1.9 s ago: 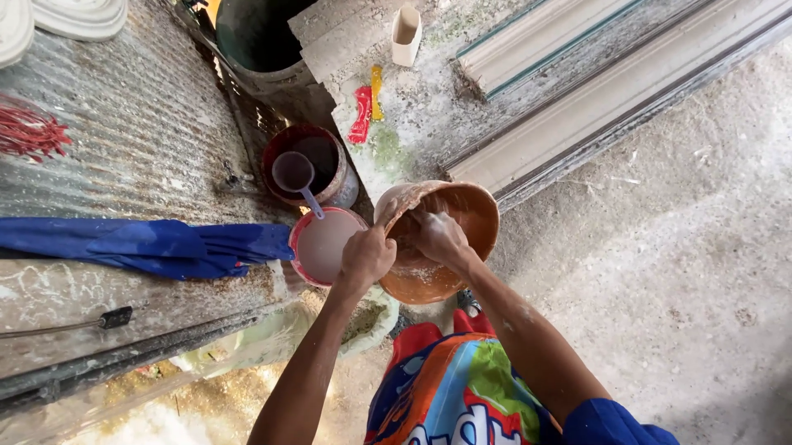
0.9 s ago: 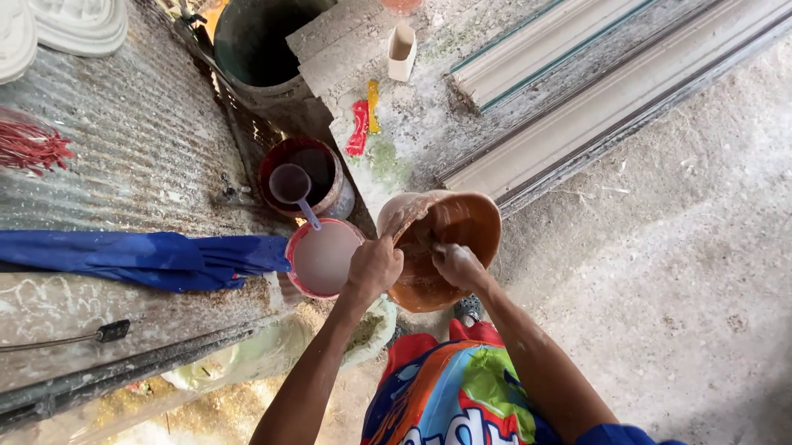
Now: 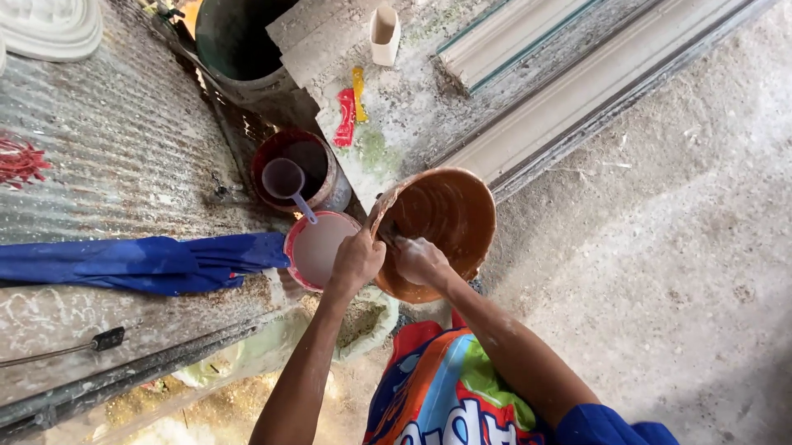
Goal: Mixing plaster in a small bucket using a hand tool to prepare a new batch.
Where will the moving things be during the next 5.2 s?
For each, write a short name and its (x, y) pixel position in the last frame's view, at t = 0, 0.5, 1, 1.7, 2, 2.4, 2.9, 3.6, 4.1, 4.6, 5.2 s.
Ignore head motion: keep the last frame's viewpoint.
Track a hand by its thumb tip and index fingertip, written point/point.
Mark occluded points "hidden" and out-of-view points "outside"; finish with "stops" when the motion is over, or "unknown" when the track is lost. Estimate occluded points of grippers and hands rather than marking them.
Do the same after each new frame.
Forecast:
orange plastic bucket: (433, 232) (434, 240) (442, 246) (445, 247) (441, 237) (429, 234) (423, 236) stops
metal putty knife: (396, 240) (414, 235) (427, 219) (430, 238) (428, 234) (426, 229) (418, 236) (408, 245) (415, 239) (437, 228) (423, 256)
left hand: (378, 245)/(379, 206) (387, 245)/(386, 225) (393, 247)/(395, 226) (401, 246)/(392, 206) (396, 276)/(385, 241) (392, 233)/(388, 206) (385, 240)/(390, 209) (382, 242)/(382, 203) (383, 246)/(377, 209) (395, 245)/(390, 205) (396, 249)/(389, 208)
right hand: (394, 251)/(395, 246) (419, 247)/(419, 249) (426, 239)/(431, 238) (433, 257)/(430, 250) (416, 252)/(421, 239) (436, 251)/(435, 251) (431, 227)/(427, 217) (411, 252)/(412, 253) (419, 247)/(420, 245) (443, 244)/(442, 236) (438, 268)/(439, 261)

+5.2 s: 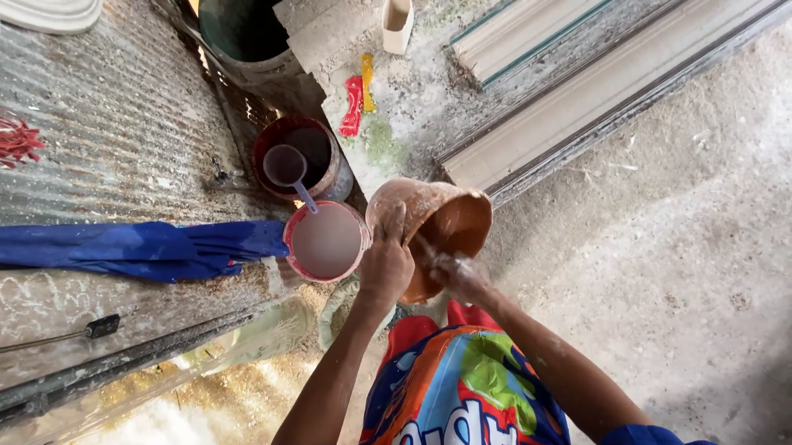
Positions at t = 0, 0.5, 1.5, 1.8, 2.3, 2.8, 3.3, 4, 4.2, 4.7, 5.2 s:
orange plastic bucket: (429, 235) (427, 240) (423, 244) (397, 249) (249, 321) (261, 327) (270, 337) (233, 361) (238, 362) (291, 314) (339, 261)
metal putty knife: (428, 251) (423, 257) (414, 272) (411, 276) (382, 250) (399, 262) (388, 232) (347, 254) (360, 275) (379, 238) (402, 208)
left hand: (404, 244)/(399, 202) (399, 267)/(389, 222) (397, 288)/(369, 263) (367, 291)/(359, 286) (285, 377)/(237, 381) (294, 372)/(239, 387) (304, 380)/(247, 390) (239, 420)/(216, 419) (238, 415)/(217, 418) (289, 365)/(271, 356) (317, 311)/(309, 306)
right hand: (443, 264)/(445, 257) (434, 274)/(439, 276) (423, 280)/(426, 276) (425, 295)/(433, 302) (402, 263)/(388, 250) (408, 259)/(410, 254) (396, 219)/(408, 219) (345, 309)/(345, 300) (349, 313)/(344, 304) (388, 266)/(393, 254) (411, 237)/(415, 229)

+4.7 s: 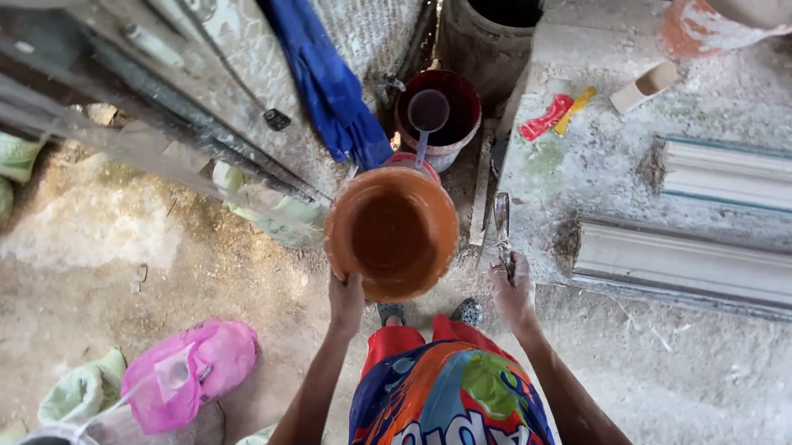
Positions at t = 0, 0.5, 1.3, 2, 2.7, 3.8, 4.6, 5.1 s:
orange plastic bucket: (391, 232) (467, 226) (515, 263) (524, 271) (531, 282) (533, 236) (524, 243) (517, 237)
metal putty knife: (504, 235) (557, 231) (591, 206) (513, 237) (495, 245) (492, 276) stops
left hand: (362, 268)/(346, 249) (426, 249)/(409, 238) (461, 260)/(458, 230) (468, 264)/(464, 251) (475, 274)/(470, 264) (497, 266)/(484, 277) (507, 261)/(478, 250) (490, 262)/(474, 246)
right hand: (494, 262)/(500, 257) (547, 259)/(548, 255) (572, 235)/(569, 228) (508, 249)/(516, 241) (495, 256)/(512, 242) (486, 298)/(484, 294) (488, 309)/(485, 304) (506, 296)/(508, 311)

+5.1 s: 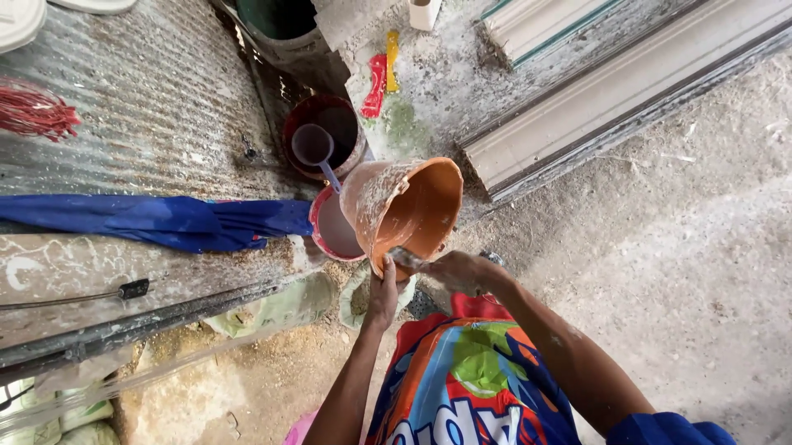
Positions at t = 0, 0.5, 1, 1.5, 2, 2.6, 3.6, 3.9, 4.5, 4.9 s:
metal putty knife: (410, 260) (423, 251) (425, 222) (391, 253) (466, 221) (468, 217) (427, 220) (390, 257) (406, 269) (427, 247)
left hand: (388, 256)/(378, 247) (389, 247)/(369, 244) (383, 254)/(363, 249) (375, 253)/(353, 249) (386, 248)/(352, 230) (390, 242)/(353, 226) (376, 264)/(387, 260) (379, 269)/(385, 269) (395, 263)/(384, 264) (380, 261)/(377, 258)
right hand: (434, 267)/(445, 277) (436, 269)/(444, 273) (429, 255)/(429, 238) (407, 266)/(408, 270) (467, 240)/(471, 228) (467, 257)/(472, 253) (440, 246)/(442, 236) (405, 281)/(421, 290) (421, 287)/(426, 293) (429, 278)/(438, 283)

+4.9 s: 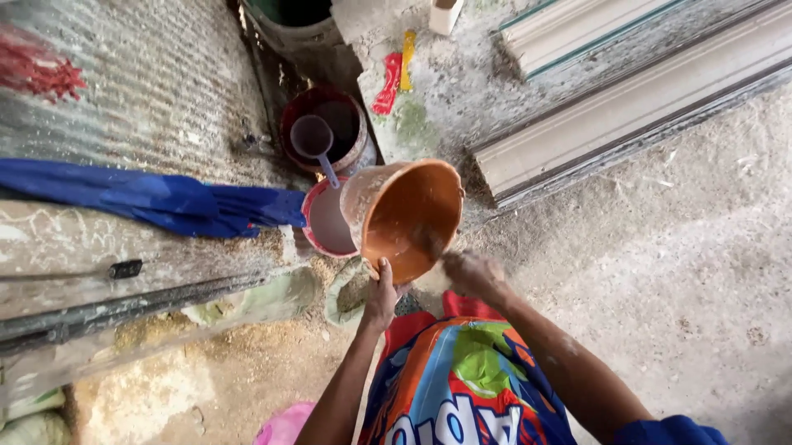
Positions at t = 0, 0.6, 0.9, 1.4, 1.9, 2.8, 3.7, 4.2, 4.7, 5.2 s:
orange plastic bucket: (403, 219) (398, 225) (299, 243) (297, 278) (289, 297) (253, 304) (416, 105) (475, 95) (525, 87) outside
metal putty knife: (434, 247) (424, 260) (410, 241) (409, 234) (422, 180) (390, 256) (588, 9) outside outside outside
left hand: (391, 257)/(384, 254) (375, 266)/(369, 265) (308, 287)/(302, 289) (305, 318)/(302, 319) (298, 335)/(302, 333) (248, 353)/(198, 355) (406, 149)/(393, 155) unknown
right hand: (435, 278)/(442, 284) (439, 281)/(447, 288) (423, 258)/(427, 263) (432, 243)/(425, 228) (410, 201)/(408, 190) (384, 263)/(399, 239) (611, 22)/(613, 12) outside outside outside

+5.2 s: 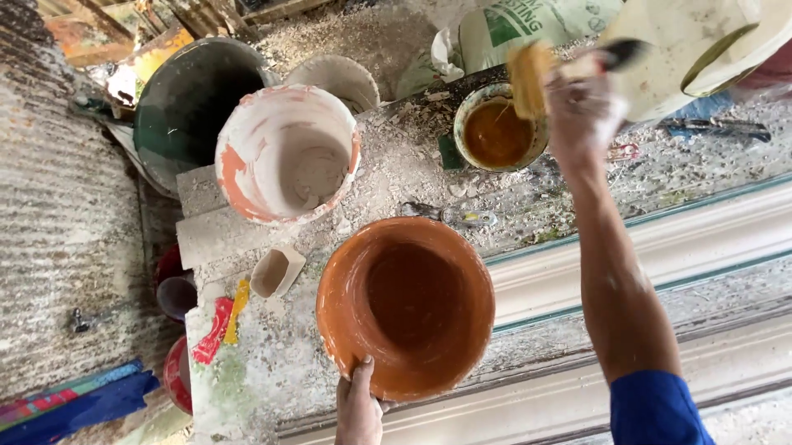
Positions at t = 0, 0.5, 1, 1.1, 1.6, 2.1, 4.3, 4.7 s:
orange plastic bucket: (405, 308) (362, 341) outside outside outside outside outside outside
wide paint brush: (567, 72) (602, 117) (335, 438) outside outside outside hidden outside
left hand: (368, 358)/(370, 352) (327, 400)/(331, 381) outside outside outside outside outside outside
right hand: (560, 75)/(560, 83) (579, 150)/(631, 136) outside outside outside outside outside outside

